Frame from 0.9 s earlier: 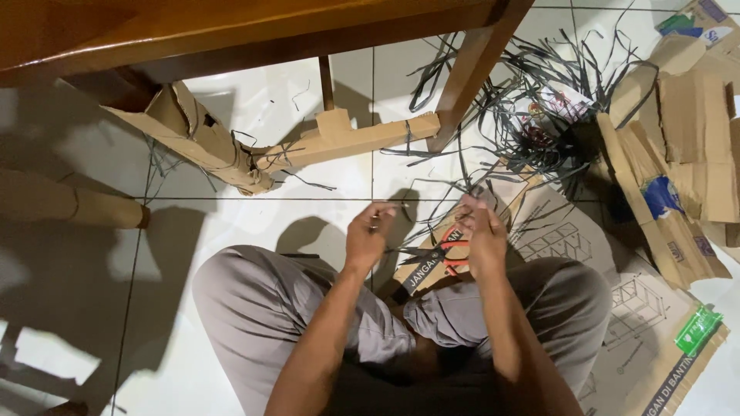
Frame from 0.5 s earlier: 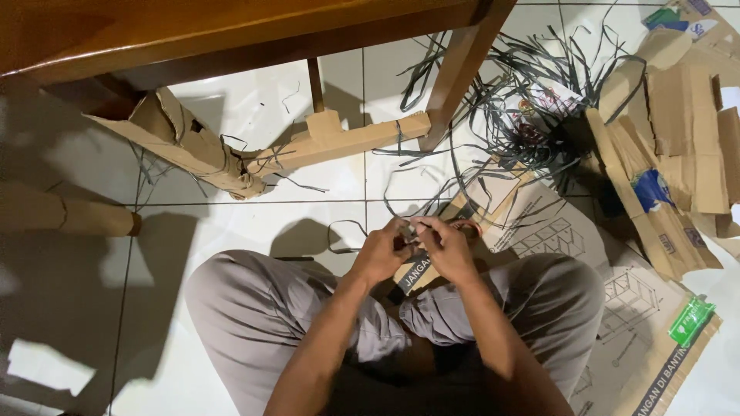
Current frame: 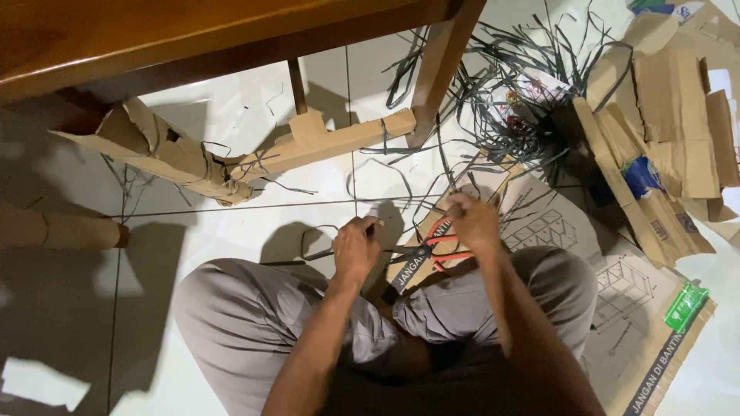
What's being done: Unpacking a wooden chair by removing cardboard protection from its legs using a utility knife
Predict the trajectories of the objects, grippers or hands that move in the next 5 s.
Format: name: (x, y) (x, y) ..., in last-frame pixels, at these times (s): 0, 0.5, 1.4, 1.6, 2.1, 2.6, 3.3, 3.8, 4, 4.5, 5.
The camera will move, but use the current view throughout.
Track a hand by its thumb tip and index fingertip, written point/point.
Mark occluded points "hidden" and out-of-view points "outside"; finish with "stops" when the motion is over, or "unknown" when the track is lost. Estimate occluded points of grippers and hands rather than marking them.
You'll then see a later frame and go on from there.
black plastic tying strip: (405, 210) (407, 208) (403, 216) (404, 224) (494, 190) (468, 195) (447, 183) (443, 182) (445, 175) (448, 197) (437, 203)
left hand: (378, 222)/(379, 224) (385, 232)/(389, 234) (401, 227)/(405, 227) (403, 217)/(412, 219) (426, 210)/(430, 202) (471, 197)/(472, 193) (434, 199)/(427, 186) (422, 198)/(420, 188) (421, 197)/(422, 191) (449, 208)/(449, 193) (332, 204)/(340, 193)
right hand: (452, 209)/(444, 203) (435, 186)/(476, 176) (439, 193)/(438, 173) (403, 227)/(398, 220) (574, 161)/(557, 168) (476, 203)/(480, 204) (473, 190)/(460, 173) (466, 185)/(461, 190) (479, 170)/(480, 171) (445, 202)/(448, 221) (438, 228)/(438, 225)

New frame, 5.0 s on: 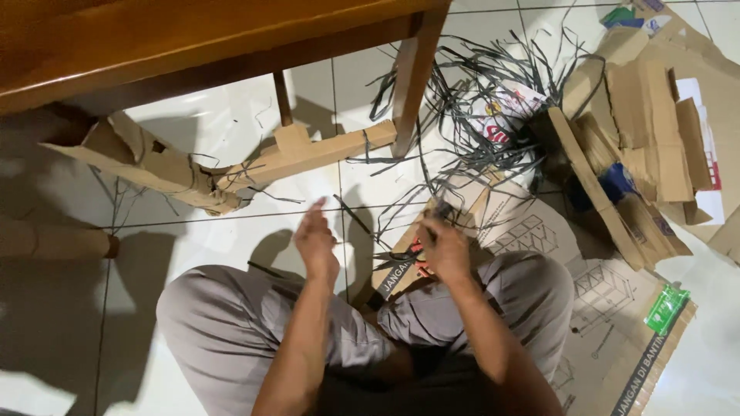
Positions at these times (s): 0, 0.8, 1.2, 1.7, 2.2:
black plastic tying strip: (416, 208) (394, 222) (381, 230) (380, 230) (345, 196)
left hand: (314, 210)/(322, 200) (331, 221)/(342, 215) (372, 236)/(385, 239) (335, 216)/(325, 199) (306, 171)/(289, 137)
right hand: (417, 232)/(418, 229) (448, 211)/(442, 210) (386, 233)/(384, 227) (397, 223)/(390, 227) (341, 202)/(341, 210)

